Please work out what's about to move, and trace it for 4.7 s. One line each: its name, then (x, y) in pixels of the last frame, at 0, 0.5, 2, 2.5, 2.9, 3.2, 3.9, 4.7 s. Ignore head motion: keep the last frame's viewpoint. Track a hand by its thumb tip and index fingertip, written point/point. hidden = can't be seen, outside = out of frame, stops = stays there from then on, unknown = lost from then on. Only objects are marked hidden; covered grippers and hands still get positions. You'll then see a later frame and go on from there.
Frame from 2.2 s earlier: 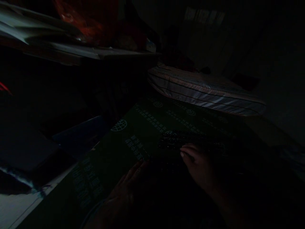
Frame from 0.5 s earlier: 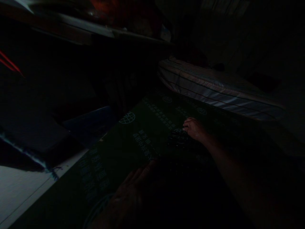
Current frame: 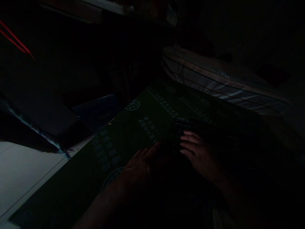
small black keycap: (181, 143) (176, 153) (175, 159) hidden hidden hidden hidden hidden
left hand: (163, 171)/(170, 159) (162, 174)/(172, 160) (164, 175)/(172, 160) (163, 175)/(171, 159) (163, 173)/(171, 159) (163, 173)/(171, 158) (161, 162)/(167, 150) (169, 160)/(168, 144)
right hand: (183, 149)/(177, 147) (181, 160)/(173, 158) (177, 168)/(173, 159) (177, 168)/(175, 159) (178, 169)/(174, 162) (177, 169)/(174, 162) (189, 161)/(184, 152) (190, 156)/(185, 148)

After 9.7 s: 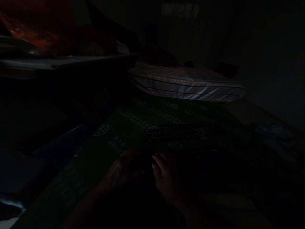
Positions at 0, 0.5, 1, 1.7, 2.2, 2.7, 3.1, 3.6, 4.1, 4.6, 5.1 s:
small black keycap: hidden hidden hidden hidden (161, 127) (161, 126) (155, 147) (152, 169) (152, 171) (152, 170) (150, 174)
left hand: (143, 170)/(144, 154) (144, 172)/(144, 155) (143, 175)/(143, 155) (143, 176)/(143, 156) (143, 176)/(144, 156) (144, 177)/(144, 156) stops
right hand: (155, 165)/(151, 157) (157, 163)/(152, 157) (164, 133)/(161, 133) (162, 128)/(160, 127) (162, 129)/(161, 128) (161, 127)/(161, 128) (156, 149)/(153, 149) (155, 170)/(153, 172) (155, 170)/(153, 175) (154, 171)/(154, 174) (150, 181)/(150, 174)

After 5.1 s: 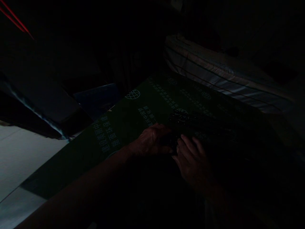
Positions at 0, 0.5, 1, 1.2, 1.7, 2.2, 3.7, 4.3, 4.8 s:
right hand: (175, 157)/(175, 151) (176, 157)/(174, 150) (176, 157)/(174, 150) (179, 157)/(176, 151) (191, 151)/(185, 144) (194, 147)/(189, 142) (190, 141)/(187, 141) (190, 142)/(188, 144) (189, 142)/(188, 144)

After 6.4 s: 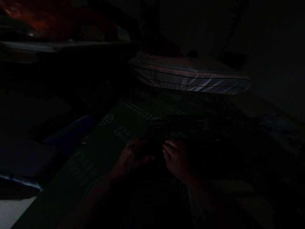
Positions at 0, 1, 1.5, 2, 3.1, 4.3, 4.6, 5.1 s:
left hand: (153, 156)/(149, 142) (146, 146)/(148, 141) (144, 144)/(148, 142) (149, 163)/(147, 141) (149, 165)/(150, 143) (148, 162)/(150, 143) (147, 165)/(150, 143) (146, 156)/(148, 147)
right hand: (164, 149)/(161, 150) (179, 139)/(174, 137) (181, 138)/(178, 135) (181, 138)/(177, 137) (179, 139)/(177, 138) (173, 130)/(169, 131) (172, 123)/(170, 123) (169, 117)/(168, 118)

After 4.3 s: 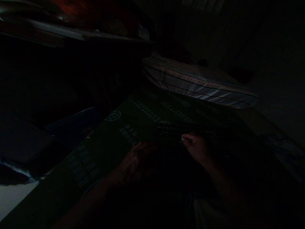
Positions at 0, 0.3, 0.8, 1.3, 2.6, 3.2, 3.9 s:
small black keycap: hidden hidden hidden (176, 121) (177, 136) (170, 162) (168, 165)
left hand: (155, 168)/(159, 148) (153, 171)/(159, 148) (154, 162)/(155, 151) (154, 162)/(155, 150) (157, 173)/(160, 149) stops
right hand: (183, 138)/(179, 138) (182, 129)/(179, 130) (177, 122)/(176, 123) (175, 123)/(174, 123) (174, 139)/(172, 138) (172, 164)/(168, 163) (171, 166)/(168, 167)

